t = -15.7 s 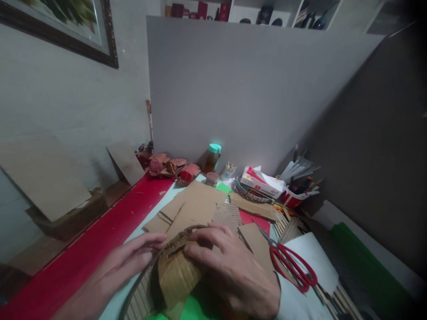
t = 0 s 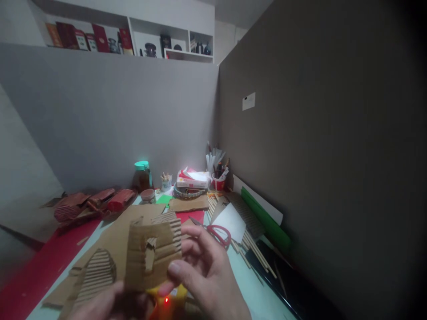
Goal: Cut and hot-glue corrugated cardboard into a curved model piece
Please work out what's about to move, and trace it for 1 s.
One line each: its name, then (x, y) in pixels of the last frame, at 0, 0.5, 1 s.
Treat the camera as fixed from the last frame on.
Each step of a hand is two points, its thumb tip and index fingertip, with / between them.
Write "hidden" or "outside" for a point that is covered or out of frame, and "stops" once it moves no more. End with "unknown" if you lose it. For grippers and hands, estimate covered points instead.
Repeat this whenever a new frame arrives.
curved brown cardboard piece: (152, 255) (108, 288) (108, 248)
red-handled scissors: (213, 233) (213, 233) (203, 229)
right hand: (166, 267)/(173, 235) (134, 303)/(154, 261) (206, 241)/(209, 237)

